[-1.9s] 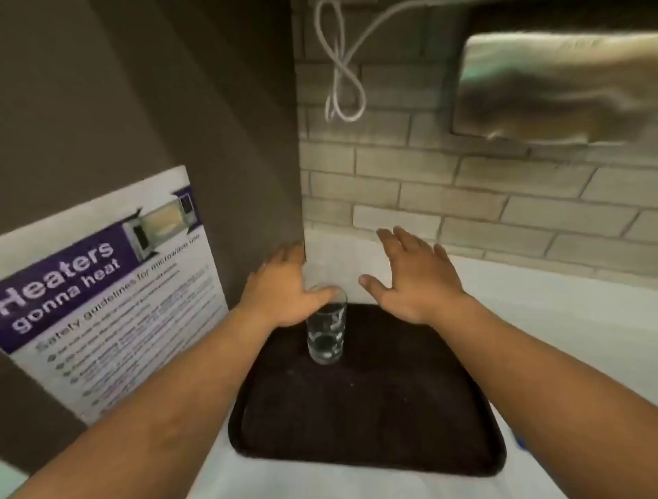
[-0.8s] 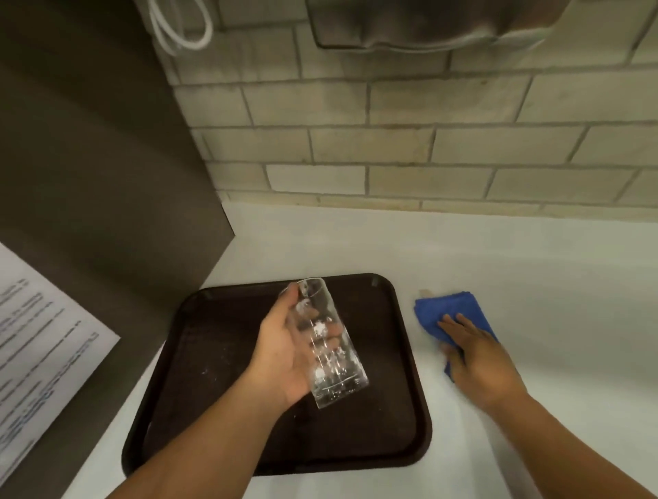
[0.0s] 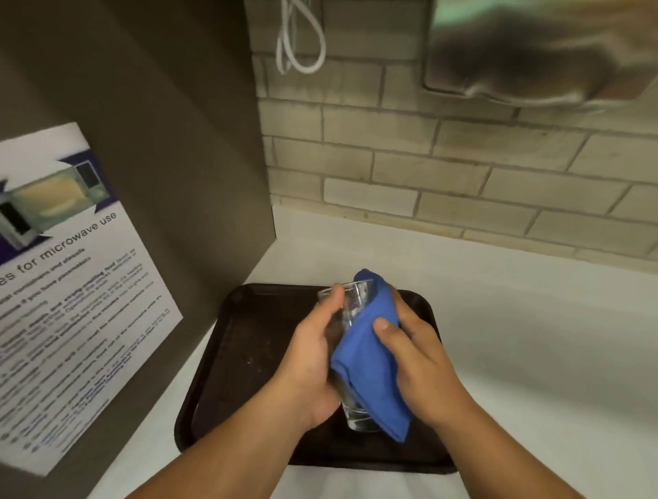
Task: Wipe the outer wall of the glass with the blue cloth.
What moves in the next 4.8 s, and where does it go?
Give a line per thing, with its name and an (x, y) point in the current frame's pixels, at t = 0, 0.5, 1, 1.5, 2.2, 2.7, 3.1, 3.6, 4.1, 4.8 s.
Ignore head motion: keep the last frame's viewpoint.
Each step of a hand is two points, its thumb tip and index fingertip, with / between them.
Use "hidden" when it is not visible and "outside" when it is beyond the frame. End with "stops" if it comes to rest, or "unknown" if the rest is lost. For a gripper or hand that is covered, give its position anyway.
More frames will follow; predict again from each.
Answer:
clear drinking glass: (351, 356) (339, 337) (333, 329) (330, 327) (319, 337) (313, 325) (310, 331) (305, 322) (308, 308) (310, 318)
blue cloth: (372, 355) (341, 326) (347, 327) (337, 321) (312, 329) (310, 314) (306, 315) (305, 299) (317, 299) (315, 295)
left hand: (344, 290)/(377, 308) (332, 272)/(365, 292) (327, 263)/(359, 288) (323, 261)/(355, 289) (320, 272)/(347, 300) (306, 262)/(337, 290) (301, 267)/(335, 290) (280, 262)/(320, 292) (280, 254)/(325, 284) (282, 255)/(329, 286)
right hand: (373, 323)/(364, 283) (356, 293)/(339, 288) (363, 298)/(340, 309) (353, 297)/(333, 301) (314, 310)/(320, 288) (325, 280)/(314, 291) (325, 283)/(308, 291) (322, 262)/(309, 284) (328, 273)/(318, 284) (329, 272)/(311, 285)

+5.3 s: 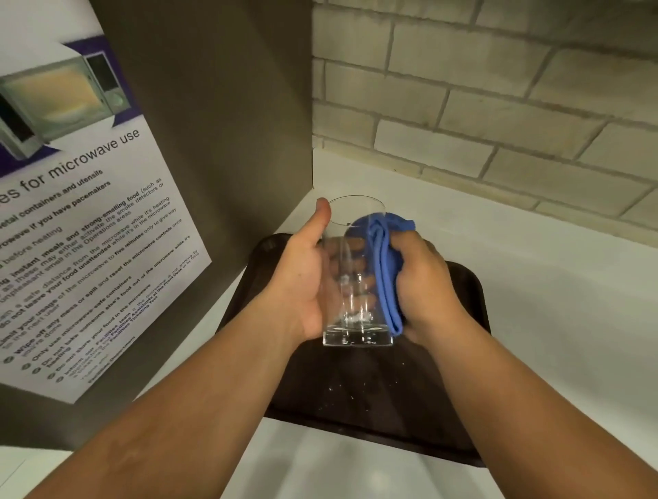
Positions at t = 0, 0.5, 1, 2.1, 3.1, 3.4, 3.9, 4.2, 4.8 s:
clear drinking glass: (356, 273) (355, 285) (341, 278) (343, 266) (352, 262) (332, 251) (361, 261) (352, 264) (358, 256)
blue cloth: (386, 270) (372, 286) (368, 295) (380, 271) (375, 243) (372, 302) (390, 240) (383, 272) (392, 256)
left hand: (330, 200)/(375, 244) (340, 209)/(379, 244) (320, 210)/(366, 251) (335, 211)/(371, 245) (351, 209)/(389, 229) (322, 198)/(361, 233) (334, 206)/(389, 232) (328, 212)/(382, 238) (339, 198)/(380, 231)
right hand: (386, 239)/(366, 258) (357, 258)/(353, 238) (354, 280)/(339, 253) (378, 232)/(350, 250) (371, 207)/(355, 230) (364, 251)/(347, 272) (392, 185)/(361, 209) (360, 264)/(350, 250) (396, 213)/(374, 232)

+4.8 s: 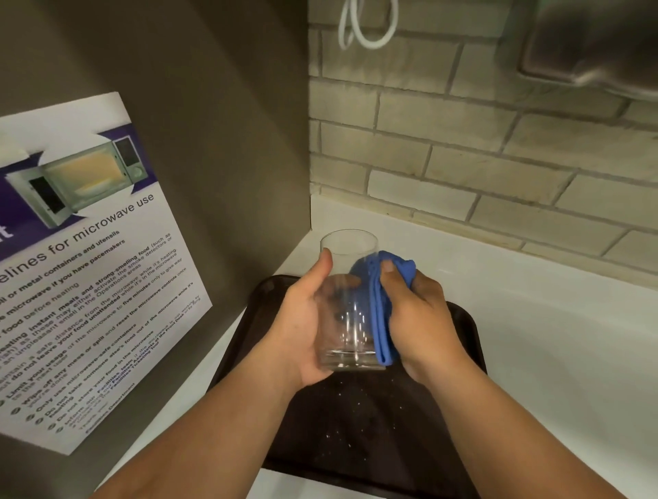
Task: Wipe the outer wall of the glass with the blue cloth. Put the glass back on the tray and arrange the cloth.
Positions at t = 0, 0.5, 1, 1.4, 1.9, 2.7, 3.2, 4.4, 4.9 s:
clear drinking glass: (351, 301) (357, 310) (339, 293) (357, 305) (337, 298) (346, 282) (306, 297) (311, 326) (311, 326)
blue cloth: (382, 301) (378, 299) (368, 319) (382, 289) (368, 314) (378, 310) (390, 337) (471, 248) (612, 342)
left hand: (331, 248)/(372, 276) (338, 255)/(365, 279) (314, 240)/(366, 276) (332, 250)/(365, 277) (315, 241)/(367, 276) (371, 266)/(358, 252) (335, 299)/(309, 262) (491, 179)/(480, 185) (580, 306)/(579, 307)
right hand: (385, 261)/(365, 279) (377, 258)/(366, 271) (348, 312)/(338, 301) (385, 246)/(369, 268) (346, 306)/(338, 291) (379, 264)/(351, 278) (403, 292)/(377, 301) (538, 243)/(532, 240) outside

